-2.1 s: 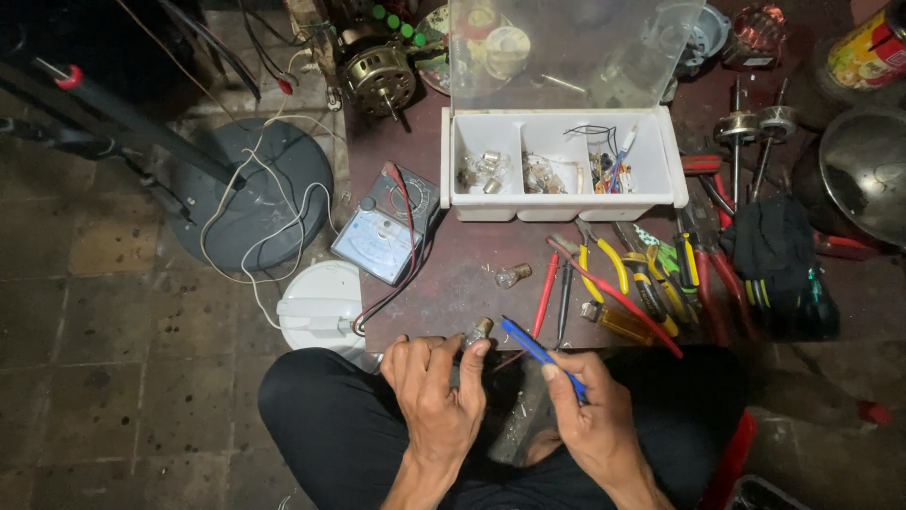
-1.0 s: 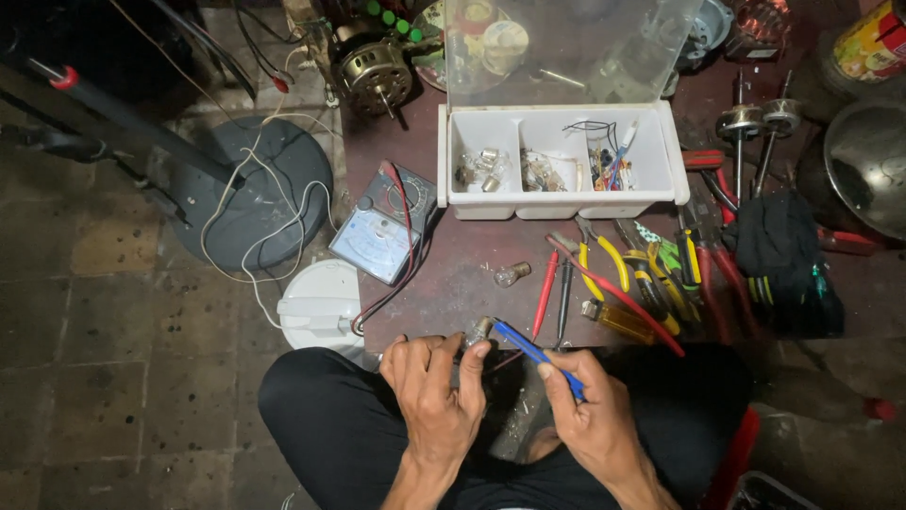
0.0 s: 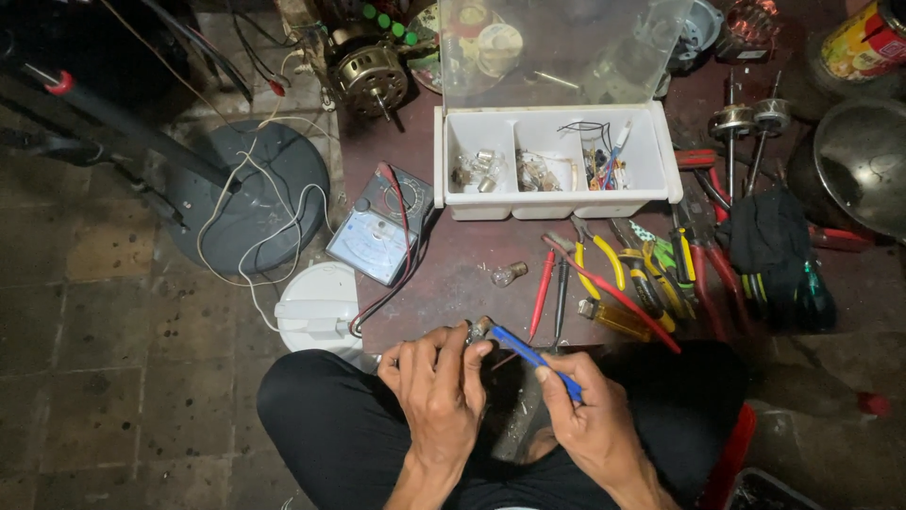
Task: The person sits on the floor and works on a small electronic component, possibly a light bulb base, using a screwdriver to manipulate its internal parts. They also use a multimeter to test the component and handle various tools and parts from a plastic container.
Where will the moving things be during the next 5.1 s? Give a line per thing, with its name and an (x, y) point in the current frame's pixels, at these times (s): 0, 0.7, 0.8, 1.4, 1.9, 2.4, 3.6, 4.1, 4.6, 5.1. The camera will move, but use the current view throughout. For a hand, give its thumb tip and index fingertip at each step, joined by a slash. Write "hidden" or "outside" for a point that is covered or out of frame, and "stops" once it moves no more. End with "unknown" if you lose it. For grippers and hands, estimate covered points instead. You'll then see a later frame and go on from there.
left hand: (481, 342)/(469, 326) (480, 345)/(472, 331) (481, 344)/(471, 331) (480, 344)/(469, 327) (478, 340)/(464, 326) (479, 338)/(466, 329) (474, 335)/(463, 333) (475, 331)/(465, 335) (475, 333)/(463, 342) (474, 325)/(465, 336)

